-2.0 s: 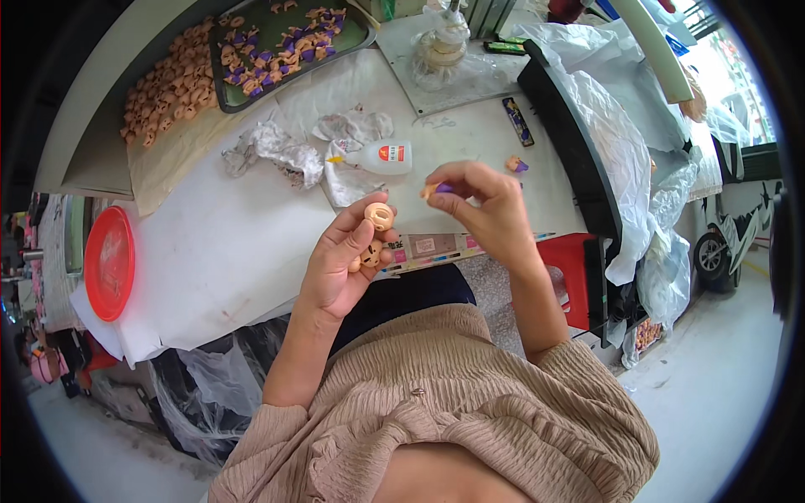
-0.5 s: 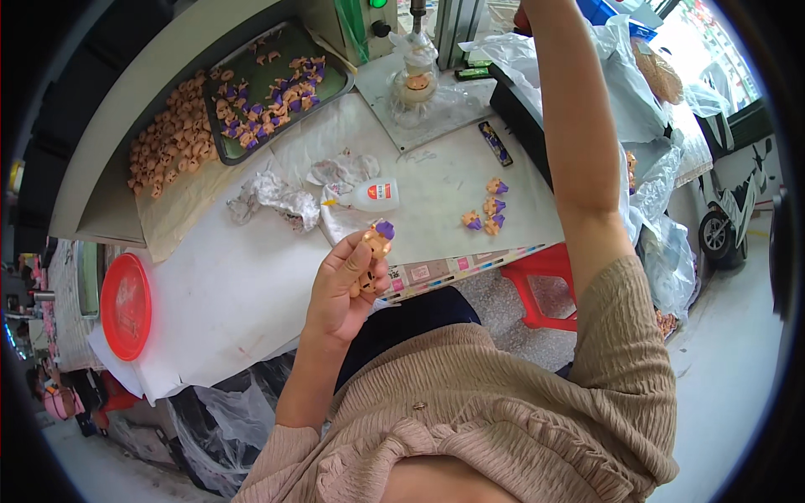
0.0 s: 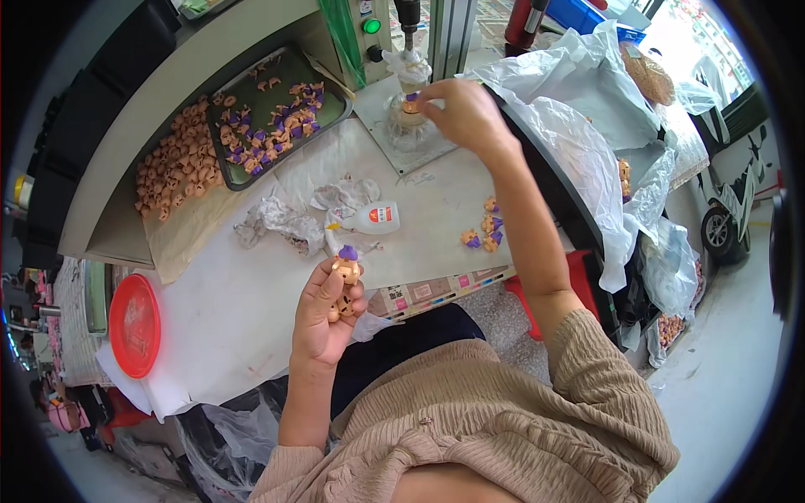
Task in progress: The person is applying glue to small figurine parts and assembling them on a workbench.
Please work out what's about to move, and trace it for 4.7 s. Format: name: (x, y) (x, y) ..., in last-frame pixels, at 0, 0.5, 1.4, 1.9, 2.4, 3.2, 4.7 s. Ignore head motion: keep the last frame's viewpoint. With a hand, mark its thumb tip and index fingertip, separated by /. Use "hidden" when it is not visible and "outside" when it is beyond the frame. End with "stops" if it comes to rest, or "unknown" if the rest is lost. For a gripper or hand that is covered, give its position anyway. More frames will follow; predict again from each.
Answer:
white glue bottle with yellow nozzle: (375, 218) (375, 218) (375, 218) (375, 218) (375, 218) (385, 229) (416, 250)
cream press lever: hidden hidden hidden hidden (535, 32) (513, 49) (513, 49)
assembled peach and purple figurine: (411, 103) (486, 122) hidden hidden hidden hidden hidden
peach figurine head: (346, 270) (341, 257) (418, 102) (419, 104) hidden hidden hidden
purple and peach figurine body: (347, 254) (342, 242) (409, 99) (415, 98) hidden hidden hidden
peach figurine head: (342, 303) (339, 291) hidden hidden hidden (302, 255) (339, 263)
peach figurine head: (332, 313) (328, 301) hidden hidden hidden (292, 296) (328, 300)
left hand: (334, 276)/(341, 260) (332, 262)/(337, 244) (416, 107)/(401, 96) (417, 113)/(407, 95) (391, 131)/(385, 110) (285, 257)/(298, 231) (326, 267)/(340, 251)
right hand: (425, 104)/(425, 99) (483, 132)/(483, 105) (580, 174)/(579, 153) unknown

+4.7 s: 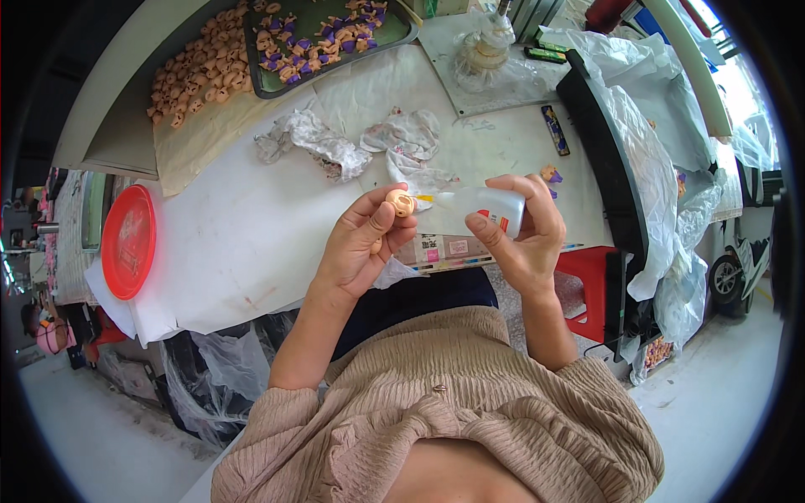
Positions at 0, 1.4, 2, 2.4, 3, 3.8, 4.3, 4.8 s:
white glue bottle with yellow nozzle: (488, 209) (494, 217) (502, 212) (442, 176) stops
peach figurine head: (399, 202) (404, 204) (403, 204) (419, 224) (435, 230) (456, 221) (458, 233) (441, 221)
purple and peach figurine body: hidden hidden hidden hidden hidden (509, 208) (481, 228) (459, 206)
peach figurine head: (375, 245) (379, 246) (379, 249) (400, 265) (421, 270) hidden hidden hidden
left hand: (383, 205)/(400, 188) (390, 207)/(405, 185) (389, 208)/(407, 189) (403, 221)/(425, 208) (416, 227)/(437, 213) (445, 227)/(452, 202) (453, 238)/(455, 214) (434, 223)/(438, 212)
right hand: (466, 220)/(492, 186) (475, 226)/(498, 194) (483, 221)/(508, 190) (452, 181)/(476, 160) (470, 186)/(480, 162) (514, 215)/(514, 196) (485, 240)/(482, 216) (464, 218)/(454, 197)

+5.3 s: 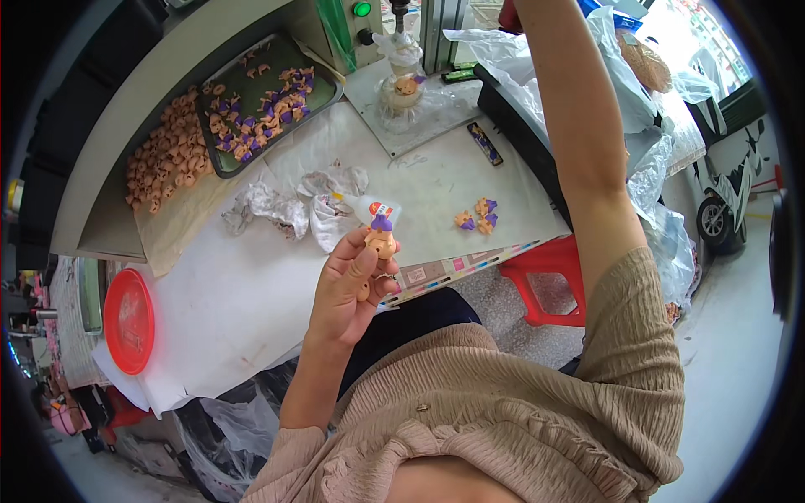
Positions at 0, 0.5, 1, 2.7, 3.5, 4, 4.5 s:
white glue bottle with yellow nozzle: (376, 210) (376, 210) (376, 210) (376, 210) (372, 210) (403, 219) (401, 246)
peach figurine head: (405, 87) (408, 82) (624, 131) hidden hidden hidden hidden
purple and peach figurine body: (416, 79) (420, 77) (637, 138) hidden hidden hidden hidden
peach figurine head: (381, 243) (346, 243) (319, 202) (414, 85) hidden hidden hidden
purple and peach figurine body: (381, 224) (336, 225) (304, 190) hidden hidden hidden hidden
peach figurine head: (364, 290) (333, 290) (301, 252) hidden (287, 223) (301, 268) (315, 264)
left hand: (365, 249)/(376, 229) (335, 250)/(344, 226) (308, 209)/(314, 188) (421, 92)/(405, 81) (272, 217)/(283, 200) (280, 272)/(299, 248) (300, 270)/(315, 245)

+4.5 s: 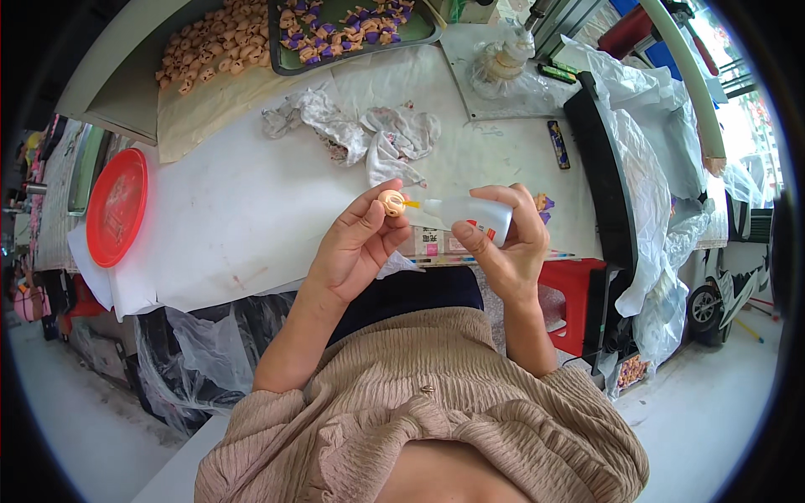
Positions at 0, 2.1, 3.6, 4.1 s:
white glue bottle with yellow nozzle: (478, 218) (487, 224) (439, 159) (439, 159)
peach figurine head: (391, 202) (402, 203) (431, 213) (458, 230)
purple and peach figurine body: hidden hidden (561, 214) (498, 229)
left hand: (374, 203)/(396, 182) (390, 211)/(402, 185) (412, 215)/(434, 197) (440, 223)/(462, 216)
right hand: (451, 228)/(476, 197) (471, 230)/(494, 204) (556, 218)/(561, 202) (498, 237)/(502, 214)

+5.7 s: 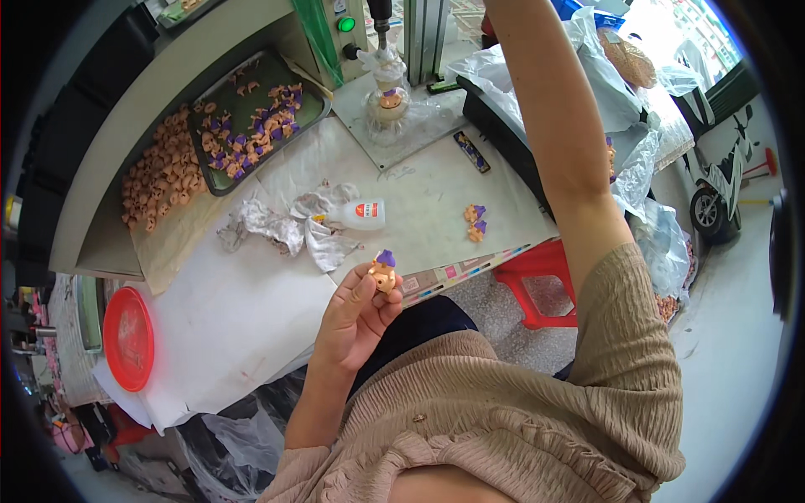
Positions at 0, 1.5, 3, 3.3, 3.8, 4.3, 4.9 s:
peach figurine head: (382, 277) (362, 142) (366, 94) hidden hidden hidden hidden
purple and peach figurine body: (385, 259) (348, 129) hidden hidden hidden hidden hidden
handful of peach figurine heads: hidden hidden hidden hidden hidden (159, 191) (153, 216)
left hand: (364, 279)/(379, 265) (355, 144)/(359, 135) (370, 101)/(360, 84) (250, 124)/(243, 99) (166, 187)/(134, 191) (172, 189)/(159, 189) (142, 201)/(145, 198)

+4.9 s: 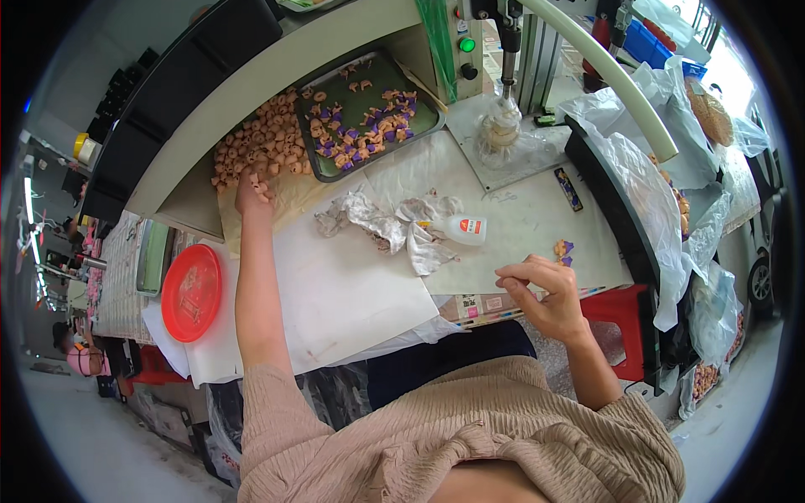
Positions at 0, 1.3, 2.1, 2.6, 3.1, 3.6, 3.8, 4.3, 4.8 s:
white glue bottle with yellow nozzle: (463, 229) (509, 250) (505, 268) (500, 267) (508, 274) (502, 273) (505, 272) (484, 243) (466, 238)
handful of peach figurine heads: (262, 189) (394, 279) (430, 284) (428, 283) (429, 284) (430, 282) (431, 282) (424, 286) (426, 291)
left hand: (253, 172)/(257, 169) (382, 257)/(394, 241) (426, 267)/(433, 250) (425, 268)/(432, 251) (430, 273)/(432, 251) (432, 274)/(431, 251) (433, 276)/(433, 251) (426, 282)/(420, 252) (411, 280)/(420, 255)
right hand: (511, 282)/(505, 273) (479, 262)/(492, 237) (479, 279)/(497, 251) (473, 277)/(491, 250) (484, 281)/(501, 257) (480, 283)/(498, 258) (484, 280)/(501, 257) (477, 250)/(489, 231) (543, 238)/(548, 221)

